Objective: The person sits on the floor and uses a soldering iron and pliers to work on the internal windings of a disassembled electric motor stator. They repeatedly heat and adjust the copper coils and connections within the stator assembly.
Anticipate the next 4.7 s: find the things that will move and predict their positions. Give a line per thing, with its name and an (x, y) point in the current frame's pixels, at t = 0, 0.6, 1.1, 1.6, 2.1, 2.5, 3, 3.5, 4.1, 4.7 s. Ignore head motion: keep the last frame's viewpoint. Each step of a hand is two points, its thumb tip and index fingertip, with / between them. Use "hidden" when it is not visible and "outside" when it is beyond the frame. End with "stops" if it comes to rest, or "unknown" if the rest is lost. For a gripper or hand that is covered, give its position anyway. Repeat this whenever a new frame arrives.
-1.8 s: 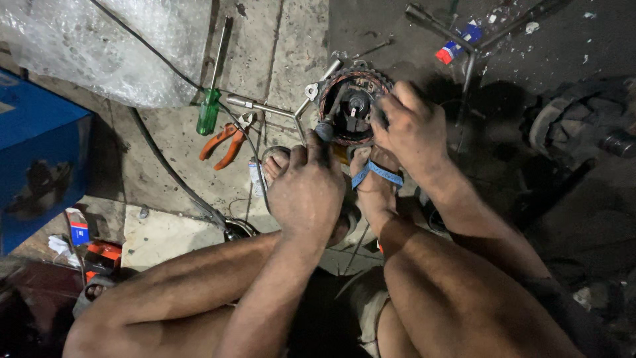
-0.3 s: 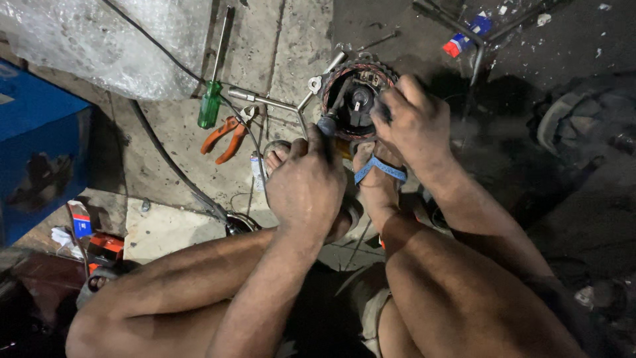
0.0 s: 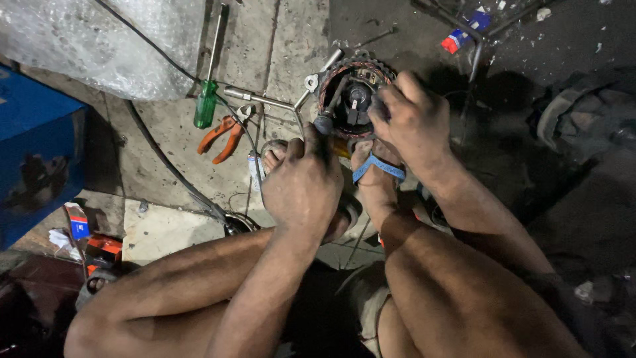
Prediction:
thin metal pick tool: (376, 38) (376, 38) (384, 22) (421, 88) (373, 86) (374, 72) stops
left hand: (329, 141)/(308, 127) (332, 150)/(310, 125) (347, 148)/(308, 125) (330, 159)/(310, 126) (338, 150)/(310, 124) (354, 148)/(315, 128) (358, 148)/(314, 127) (360, 146)/(314, 125) (357, 146)/(312, 126) (337, 152)/(309, 122)
right hand: (373, 107)/(384, 100) (568, 53)/outside (384, 34)/(383, 21) (433, 91)/(443, 83) (379, 99)/(385, 90) (376, 89)/(378, 79) (372, 90)/(381, 76) (377, 88)/(379, 77) (372, 89)/(377, 75) (369, 90)/(370, 77)

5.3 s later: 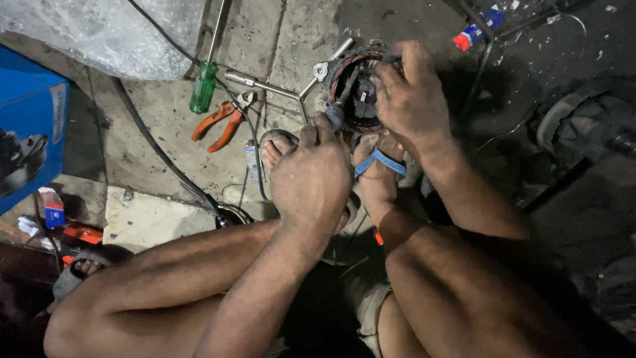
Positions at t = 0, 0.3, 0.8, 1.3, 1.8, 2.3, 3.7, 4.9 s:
blue-gray soldering iron: (333, 116) (313, 138) (267, 91) (287, 72) (288, 71) (304, 67) stops
motor stator housing with copper windings: (362, 89) (362, 89) (362, 89) (362, 89) (362, 89) (359, 87) (447, 293) (436, 332)
left hand: (336, 144)/(315, 117) (313, 158)/(292, 138) (276, 118)/(252, 92) (299, 99)/(275, 77) (305, 96)/(269, 72) (351, 105)/(314, 80) (394, 352)/(378, 269) (404, 343)/(361, 255)
right hand: (376, 81)/(381, 71) (379, 87)/(381, 70) (379, 84)/(380, 67) (375, 80)/(375, 58) (377, 82)/(376, 65) (376, 81)/(377, 66) (563, 252)/(510, 227) (527, 354)/(501, 268)

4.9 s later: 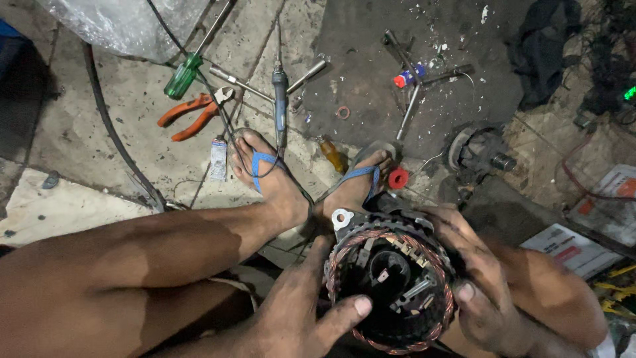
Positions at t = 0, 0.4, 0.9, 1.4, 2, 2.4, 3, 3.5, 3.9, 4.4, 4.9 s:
motor stator housing with copper windings: (391, 285) (384, 278) (354, 117) (360, 84) (345, 93) stops
thin metal pick tool: hidden hidden (452, 187) (541, 227) outside (454, 112) hidden hidden hidden (436, 167) (436, 167)
left hand: (363, 303)/(321, 239) (357, 296)/(333, 232) (350, 125)/(320, 114) (349, 102)/(325, 91) (354, 166)/(352, 82) (340, 243)/(322, 154) (349, 202)/(339, 149) (415, 202)/(456, 142) (419, 209)/(439, 150) (415, 224)/(438, 168) (397, 235)/(413, 194)
right hand: (458, 287)/(436, 229) (443, 269)/(426, 221) (459, 221)/(469, 194) (527, 257)/(540, 227) (592, 329)/(618, 301) (457, 140)/(457, 114) (398, 143)/(395, 136) (387, 141)/(381, 132) (388, 154)/(385, 142) (517, 117)/(542, 119) (424, 224)/(447, 210)

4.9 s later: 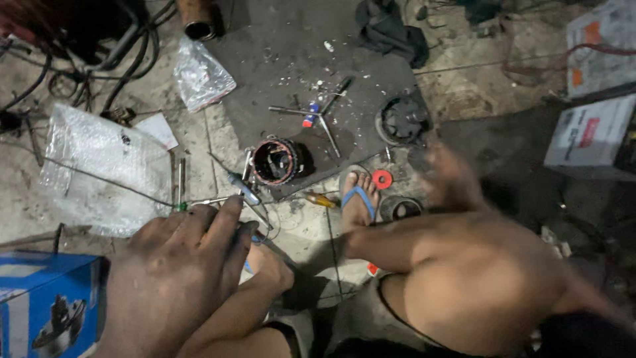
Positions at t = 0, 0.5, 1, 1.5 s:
left hand: (248, 231)/(234, 204) (305, 238)/(300, 210) (381, 167)/(367, 148) (381, 142)/(384, 110)
right hand: (413, 204)/(423, 179) (441, 286)/(457, 274) (451, 247)/(470, 236) (404, 244)/(445, 227)

